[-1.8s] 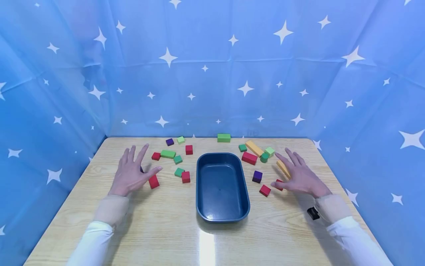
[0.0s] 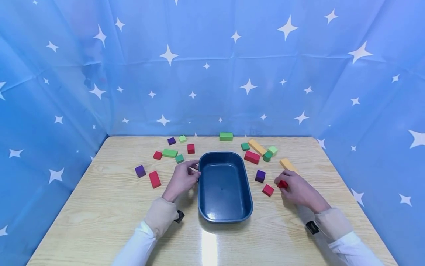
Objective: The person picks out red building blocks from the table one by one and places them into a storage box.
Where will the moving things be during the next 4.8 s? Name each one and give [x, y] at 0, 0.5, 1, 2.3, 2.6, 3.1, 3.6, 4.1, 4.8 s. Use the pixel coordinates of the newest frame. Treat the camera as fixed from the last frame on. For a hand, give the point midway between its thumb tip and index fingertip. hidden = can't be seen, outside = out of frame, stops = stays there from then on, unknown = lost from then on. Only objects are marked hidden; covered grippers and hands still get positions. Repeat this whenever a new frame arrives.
small red block: [283, 184] [283, 186] [284, 182] [249, 154] [235, 153] [213, 162] [210, 170] stops
right hand: [284, 187] [284, 188] [284, 185] [252, 157] [238, 157] [216, 167] [212, 175] [211, 176] [216, 172]

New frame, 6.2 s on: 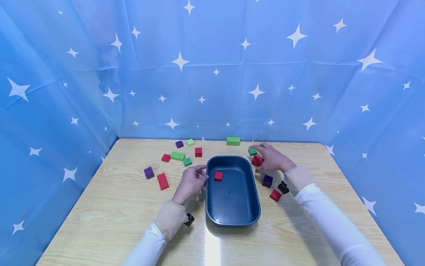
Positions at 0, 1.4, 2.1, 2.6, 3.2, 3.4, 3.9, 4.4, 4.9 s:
long red block: [258, 161] [257, 156] [246, 154] [230, 163] [229, 172] [230, 172] stops
right hand: [258, 159] [261, 158] [249, 156] [232, 165] [234, 174] [234, 175] [231, 178] [237, 174] [257, 171]

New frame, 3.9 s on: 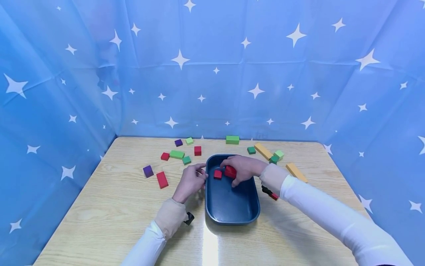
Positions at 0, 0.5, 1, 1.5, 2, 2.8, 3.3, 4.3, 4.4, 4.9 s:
small red block: [274, 197] [274, 197] [274, 197] [274, 197] [274, 197] [275, 193] [277, 188] [251, 167] [247, 166] [227, 170]
right hand: [231, 177] [236, 172] [257, 170] [272, 178] [276, 190] [277, 195] [279, 190] [253, 169] [249, 168] [229, 172]

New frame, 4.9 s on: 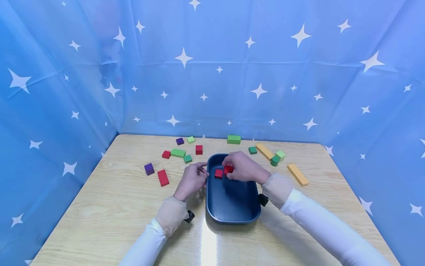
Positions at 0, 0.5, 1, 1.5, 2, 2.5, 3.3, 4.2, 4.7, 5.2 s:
small red block: [228, 169] [217, 179] [217, 185] stops
left hand: [213, 169] [213, 169] [213, 169] [212, 169] [213, 169] [213, 169] [213, 169] [210, 165] [196, 166] [181, 176]
right hand: [230, 171] [221, 182] [220, 189] [219, 191] [224, 176] [245, 160] [257, 167] [257, 170] stops

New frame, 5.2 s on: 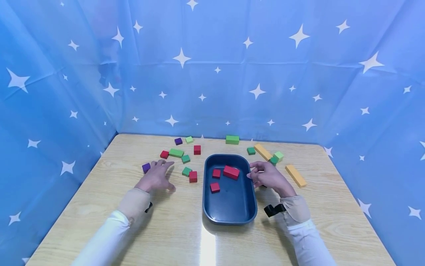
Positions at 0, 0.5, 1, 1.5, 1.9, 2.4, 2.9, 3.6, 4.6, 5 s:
flat long red block: [161, 176] [163, 175] [166, 175] [181, 166] [200, 162] [220, 171] [230, 183] hidden [228, 187] [228, 187]
left hand: [179, 176] [168, 179] [171, 177] [188, 169] [209, 164] [227, 173] [235, 187] [237, 194] [233, 161] [211, 146]

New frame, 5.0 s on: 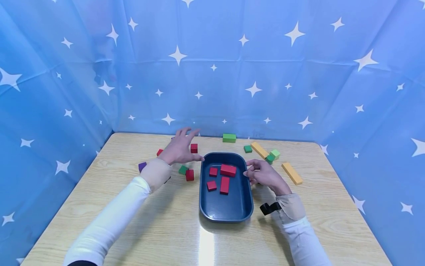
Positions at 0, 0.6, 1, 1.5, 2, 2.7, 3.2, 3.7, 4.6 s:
small red block: [159, 152] [161, 152] [162, 152] [163, 152] [164, 150] [183, 148] [206, 152] [222, 163] [237, 186]
left hand: [207, 144] [179, 143] [170, 151] [166, 155] [168, 154] [190, 151] [212, 155] [226, 168] [242, 191]

